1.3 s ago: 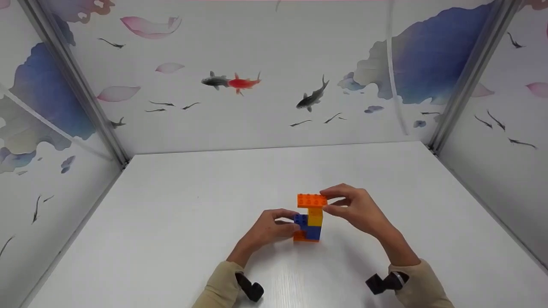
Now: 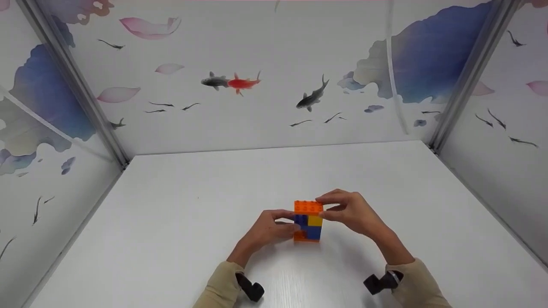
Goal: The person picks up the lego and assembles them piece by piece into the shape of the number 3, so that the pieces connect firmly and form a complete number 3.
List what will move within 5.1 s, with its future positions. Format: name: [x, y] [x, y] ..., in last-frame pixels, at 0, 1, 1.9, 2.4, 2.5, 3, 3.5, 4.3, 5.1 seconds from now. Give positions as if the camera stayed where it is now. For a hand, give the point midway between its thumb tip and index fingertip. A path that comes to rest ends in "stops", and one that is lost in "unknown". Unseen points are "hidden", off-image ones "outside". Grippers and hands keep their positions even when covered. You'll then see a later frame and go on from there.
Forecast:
flat orange lego brick: [308, 207] [308, 207] [308, 208] [308, 208] [308, 208] [307, 202] [303, 194] [304, 183] [302, 186]
blue, yellow and orange lego stack: [311, 228] [311, 228] [311, 228] [311, 228] [311, 228] [311, 225] [310, 220] [310, 209] [308, 210]

